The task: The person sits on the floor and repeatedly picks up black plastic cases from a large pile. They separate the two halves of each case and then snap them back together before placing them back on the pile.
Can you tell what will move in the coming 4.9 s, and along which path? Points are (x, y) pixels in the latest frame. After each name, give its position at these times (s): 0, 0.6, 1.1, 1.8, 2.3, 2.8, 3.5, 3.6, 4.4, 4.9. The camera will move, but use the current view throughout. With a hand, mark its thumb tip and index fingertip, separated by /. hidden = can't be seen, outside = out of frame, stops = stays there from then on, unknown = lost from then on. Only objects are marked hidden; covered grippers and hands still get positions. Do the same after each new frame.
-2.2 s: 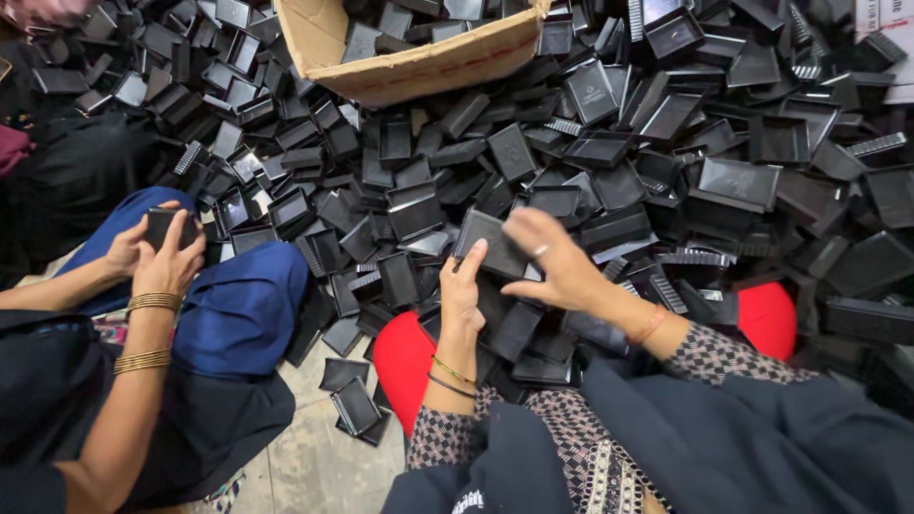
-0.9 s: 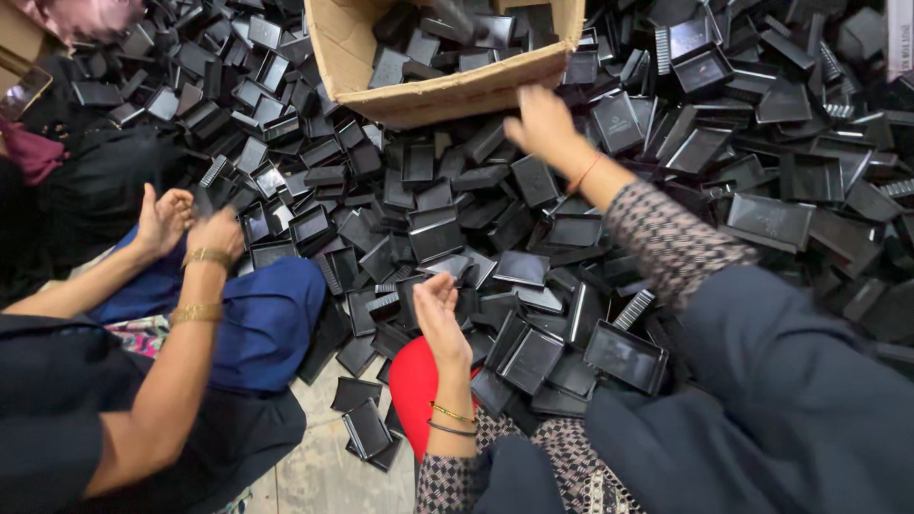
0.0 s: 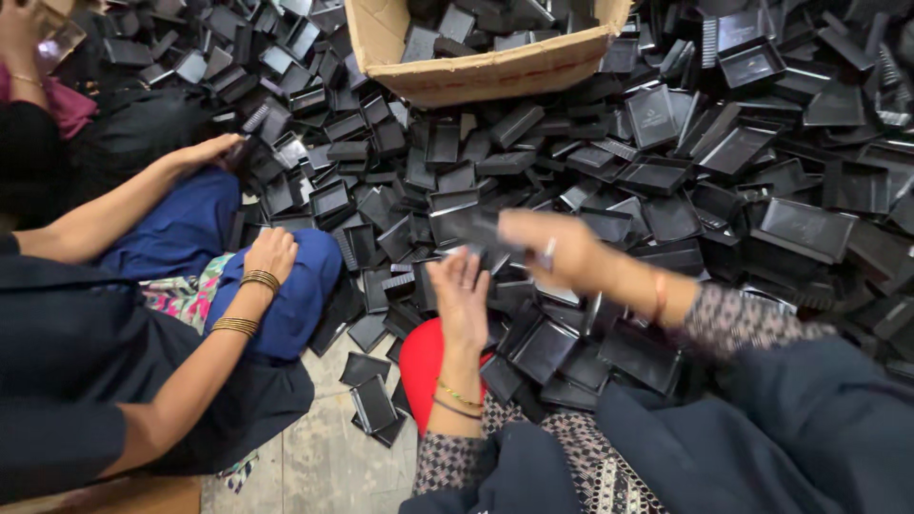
black plastic case half: (488, 236) (492, 255) (464, 309) (525, 282) (538, 288) (490, 299) (533, 292) (540, 291) hidden hidden
black plastic case half: hidden (501, 190) (502, 209) (545, 265) (543, 284) (493, 295) (534, 288) (541, 287) hidden hidden
black plastic case half: hidden hidden hidden hidden hidden hidden hidden hidden (465, 213) (524, 254)
left hand: (434, 271)/(456, 251) (492, 266)/(472, 253) (437, 274)/(432, 277) (504, 263)/(518, 254) (490, 259)/(534, 258) (435, 266)/(473, 259) (480, 250)/(493, 273) (480, 274)/(497, 278) (461, 278)/(471, 275) (492, 261)/(488, 242)
right hand: (527, 239)/(500, 214) (502, 220)/(506, 211) (515, 217)/(521, 200) (545, 295)/(545, 250) (544, 319)/(541, 278) (500, 329)/(488, 286) (545, 309)/(544, 279) (560, 307)/(552, 274) (475, 238)/(468, 196) (524, 283)/(523, 231)

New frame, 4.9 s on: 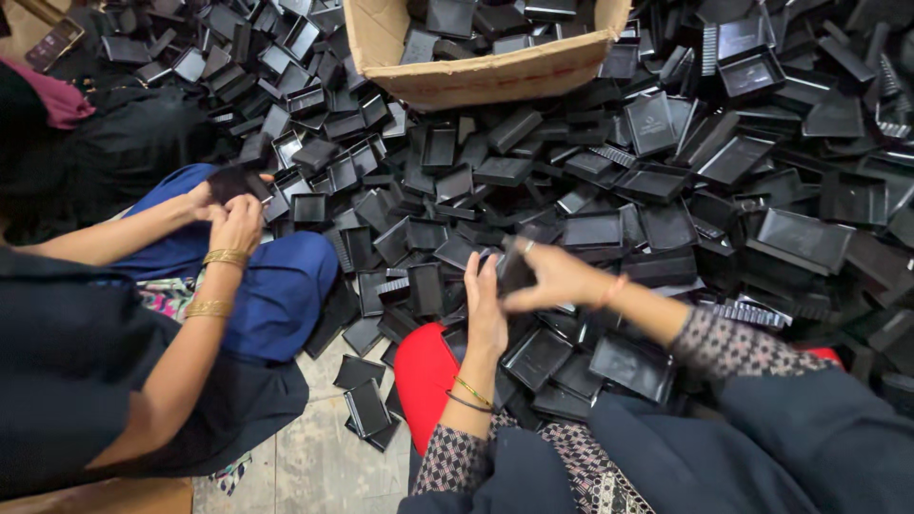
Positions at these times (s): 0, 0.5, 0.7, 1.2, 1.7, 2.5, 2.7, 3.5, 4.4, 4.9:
black plastic case half: (514, 267) (480, 295) (445, 320) (497, 326) (526, 272) (525, 291) (535, 295) hidden hidden hidden
black plastic case half: hidden hidden hidden (512, 224) (543, 264) (557, 279) (542, 290) hidden hidden hidden
black plastic case half: hidden hidden hidden hidden hidden hidden hidden hidden (489, 234) (470, 251)
left hand: (483, 274)/(480, 254) (408, 299)/(448, 275) (423, 318)/(432, 269) (473, 278)/(494, 278) (479, 258)/(515, 248) (474, 257)/(513, 243) (478, 258)/(518, 242) (389, 216)/(416, 207) (473, 224)/(469, 219) (415, 236)/(425, 229)
right hand: (513, 297)/(514, 244) (463, 295)/(446, 305) (456, 287)/(445, 292) (522, 244)/(521, 239) (540, 307)/(542, 263) (555, 315)/(558, 275) (550, 327)/(551, 285) (534, 45)/(555, 38) (509, 244)/(506, 226) (455, 164)/(449, 147)

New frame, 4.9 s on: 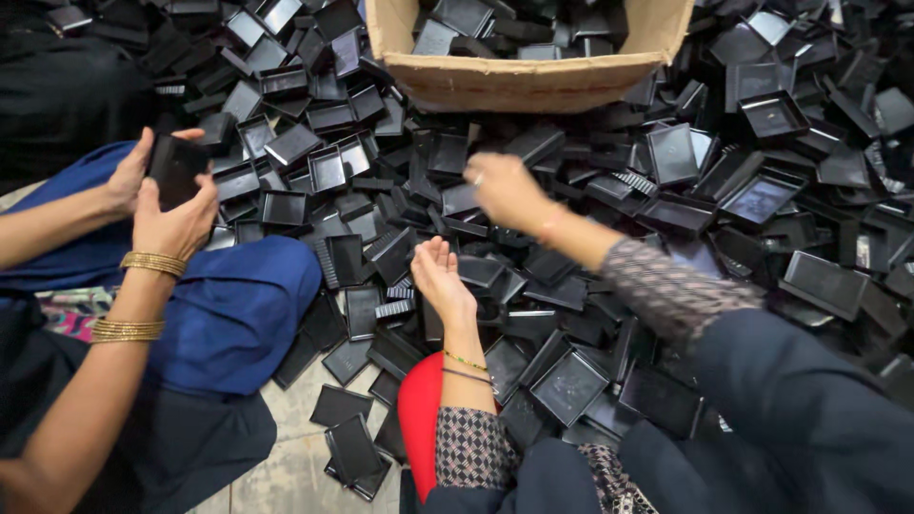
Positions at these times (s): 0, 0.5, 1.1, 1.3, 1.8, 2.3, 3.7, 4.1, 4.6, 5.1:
black plastic case half: (476, 270) (459, 261) (498, 280) (522, 275) (530, 299) hidden hidden hidden hidden hidden
black plastic case half: hidden hidden (549, 221) (535, 265) (533, 295) hidden hidden hidden hidden hidden
black plastic case: hidden hidden hidden hidden hidden hidden (569, 254) (584, 292) (568, 297) (555, 310)
left hand: (416, 249)/(425, 241) (441, 243)/(419, 234) (454, 245)/(485, 231) (494, 251)/(504, 238) (471, 260)/(505, 265) (408, 261)/(438, 244) (519, 237)/(547, 239) (553, 240)/(581, 241) (521, 251)/(559, 253) (495, 259)/(544, 264)
right hand: (483, 177)/(477, 157) (479, 236)/(477, 226) (539, 245)/(539, 206) (537, 274)/(533, 240) (543, 331)/(540, 287) (594, 107)/(605, 96) (584, 257)/(588, 240) (599, 294)/(593, 274) (582, 315)/(571, 276) (561, 355)/(564, 305)

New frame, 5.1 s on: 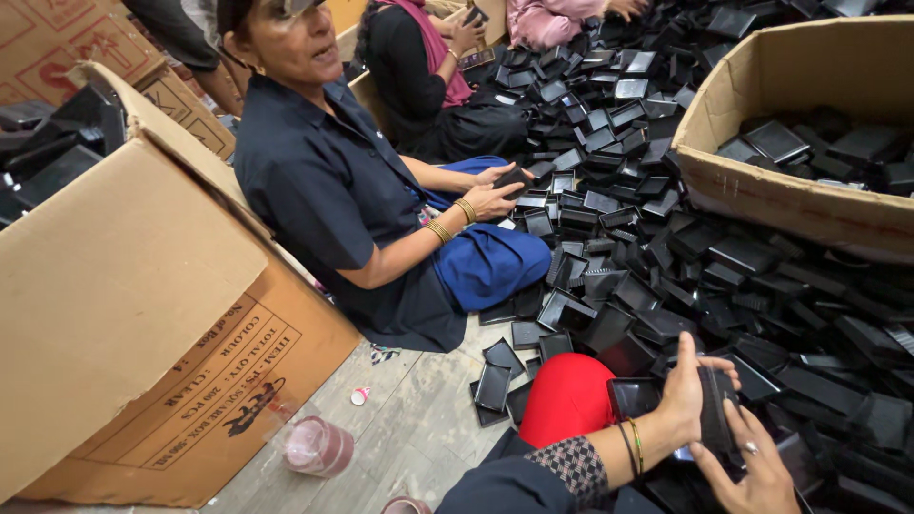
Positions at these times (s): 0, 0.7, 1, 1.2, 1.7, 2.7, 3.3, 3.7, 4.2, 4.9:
black plastic case: (717, 408) (789, 394) hidden hidden hidden hidden hidden hidden hidden hidden
black plastic case half: hidden hidden (738, 380) (719, 379) (613, 383) (602, 395) (718, 444) (710, 464) hidden hidden
black plastic case half: hidden hidden hidden hidden hidden (712, 385) (725, 445) (706, 462) hidden hidden
left hand: (683, 332)/(732, 367) (696, 378)/(691, 334) (558, 346)/(582, 348) (560, 353)/(579, 356) (598, 349)/(611, 336) (567, 337)/(610, 345) (684, 386)/(727, 390) (720, 457)/(723, 403) (617, 389)/(621, 379) (693, 438)/(717, 400)
right hand: (698, 447)/(727, 405) (813, 385)/(829, 369) (812, 267)/(824, 270) (718, 397)/(727, 393) (708, 325)/(719, 305) (702, 408)/(720, 375) (706, 492)/(733, 455) (719, 497)/(721, 461) (821, 325)/(856, 335) (711, 448)/(718, 423)

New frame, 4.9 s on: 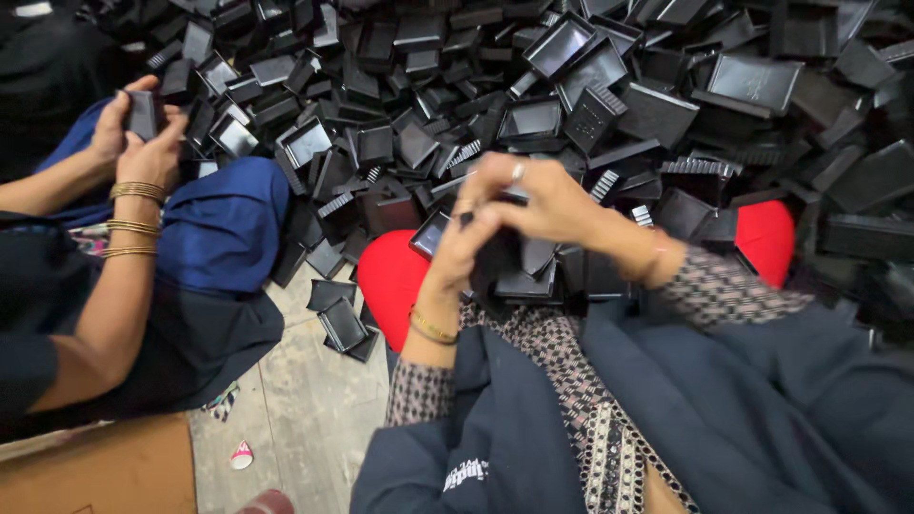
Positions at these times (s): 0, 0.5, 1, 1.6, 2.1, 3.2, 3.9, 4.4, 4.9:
black plastic case: (496, 243) (506, 258) (520, 228) (516, 263) hidden hidden hidden hidden hidden
black plastic case half: hidden hidden hidden hidden hidden (493, 233) (512, 204) (513, 204) hidden
black plastic case half: hidden hidden hidden hidden hidden (556, 145) (521, 199) (513, 200) hidden
left hand: (484, 217)/(480, 170) (468, 244)/(478, 229) (459, 205)/(497, 183) (457, 227)/(487, 233) (396, 219)/(428, 203) (481, 189)/(485, 183) (455, 167)/(495, 156) (513, 183)/(493, 140) (409, 214)/(406, 203)
right hand: (501, 212)/(491, 188) (514, 221)/(503, 213) (534, 253)/(533, 211) (536, 289)/(532, 246) unknown

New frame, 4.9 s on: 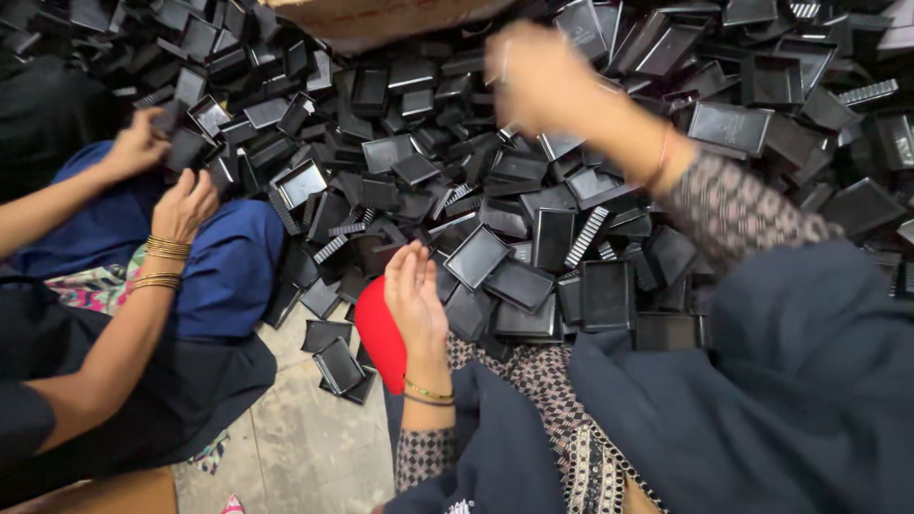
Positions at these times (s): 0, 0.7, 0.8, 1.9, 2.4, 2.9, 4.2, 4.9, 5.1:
black plastic case: hidden hidden hidden hidden hidden hidden (521, 213) (504, 238) (491, 266)
left hand: (407, 255)/(404, 245) (466, 235)/(478, 216) (462, 236)/(476, 218) (427, 231)/(469, 213) (428, 231)/(473, 230) (372, 238)/(408, 211) (478, 204)/(491, 193) (436, 214)/(468, 210) (422, 253)/(444, 241)
right hand: (510, 151)/(496, 126) (513, 285)/(515, 256) (509, 284)/(511, 240) (505, 245)/(507, 204) (524, 290)/(519, 250) (465, 6)/outside (523, 241)/(524, 193) (531, 266)/(524, 233) (537, 266)/(515, 236)

